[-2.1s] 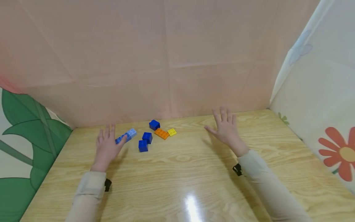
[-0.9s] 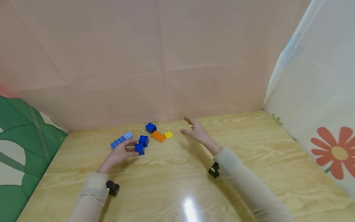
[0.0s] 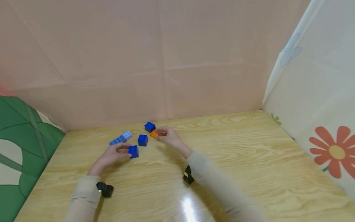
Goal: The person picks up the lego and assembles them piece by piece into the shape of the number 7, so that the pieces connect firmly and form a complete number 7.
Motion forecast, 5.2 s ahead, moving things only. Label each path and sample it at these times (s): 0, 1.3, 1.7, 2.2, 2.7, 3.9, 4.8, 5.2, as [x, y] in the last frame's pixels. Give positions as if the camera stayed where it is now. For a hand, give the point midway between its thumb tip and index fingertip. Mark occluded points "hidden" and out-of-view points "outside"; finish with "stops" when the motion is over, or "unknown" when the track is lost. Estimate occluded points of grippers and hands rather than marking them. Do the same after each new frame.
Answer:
dark blue square brick: [133, 152] [134, 153] [135, 152] [143, 150] [156, 147] [171, 145] stops
dark blue square brick: [143, 140] [142, 141] [148, 137] [166, 131] [179, 128] [172, 134] stops
left hand: [138, 150] [139, 150] [140, 150] [148, 148] [160, 146] [175, 140] [175, 133] [175, 133]
right hand: [162, 134] [150, 139] [156, 135] [175, 129] [188, 123] [180, 132] stops

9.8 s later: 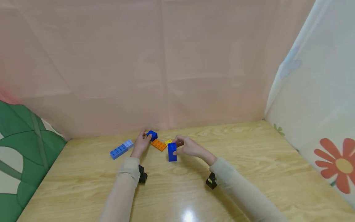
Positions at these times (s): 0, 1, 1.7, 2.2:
dark blue square brick: [152, 135] [150, 137] [148, 137] [159, 134]
left hand: [155, 132] [157, 136] [156, 136] [166, 133]

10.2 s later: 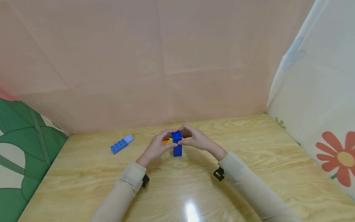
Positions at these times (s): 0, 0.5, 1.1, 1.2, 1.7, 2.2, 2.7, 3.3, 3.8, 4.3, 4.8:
dark blue square brick: [177, 147] [178, 148] [177, 147] [177, 147] [178, 147] [178, 146] [181, 147] [185, 145] stops
dark blue square brick: [177, 137] [177, 137] [177, 137] [177, 137] [177, 137] [177, 138] [181, 138] [185, 137] stops
orange flat lego plate: [164, 142] [164, 142] [164, 142] [164, 142] [164, 142] [164, 142] [158, 142] [159, 146] [159, 145] [165, 129] [173, 128]
left hand: [184, 138] [184, 137] [183, 135] [183, 136] [184, 135] [169, 136] [164, 140] [165, 145] [166, 145] [172, 131] [179, 130]
right hand: [183, 138] [184, 139] [183, 137] [184, 138] [184, 139] [184, 139] [188, 139] [192, 138] [191, 136] [191, 136] [191, 130]

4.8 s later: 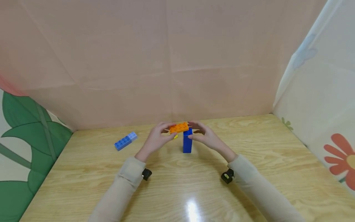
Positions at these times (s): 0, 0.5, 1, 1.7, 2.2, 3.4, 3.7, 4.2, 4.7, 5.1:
dark blue square brick: [187, 150] [187, 150] [187, 150] [188, 150] [196, 148] [197, 148] [194, 148] [189, 148] stops
dark blue square brick: [187, 143] [188, 144] [188, 144] [188, 144] [197, 142] [198, 142] [195, 142] [189, 142] stops
dark blue square brick: [188, 134] [188, 137] [188, 137] [189, 138] [198, 136] [198, 137] [195, 137] [189, 137] stops
orange flat lego plate: [179, 128] [183, 130] [184, 131] [185, 131] [194, 129] [195, 130] [192, 129] [185, 130] stops
small yellow lego plate: [175, 137] [175, 137] [175, 137] [175, 137] [173, 135] [171, 139] [170, 134] [169, 131] stops
left hand: [183, 129] [189, 132] [190, 134] [188, 130] [177, 134] [178, 140] [176, 135] [175, 132] stops
right hand: [195, 129] [195, 130] [195, 134] [196, 131] [204, 129] [204, 130] [201, 130] [195, 130] [193, 129] [189, 126]

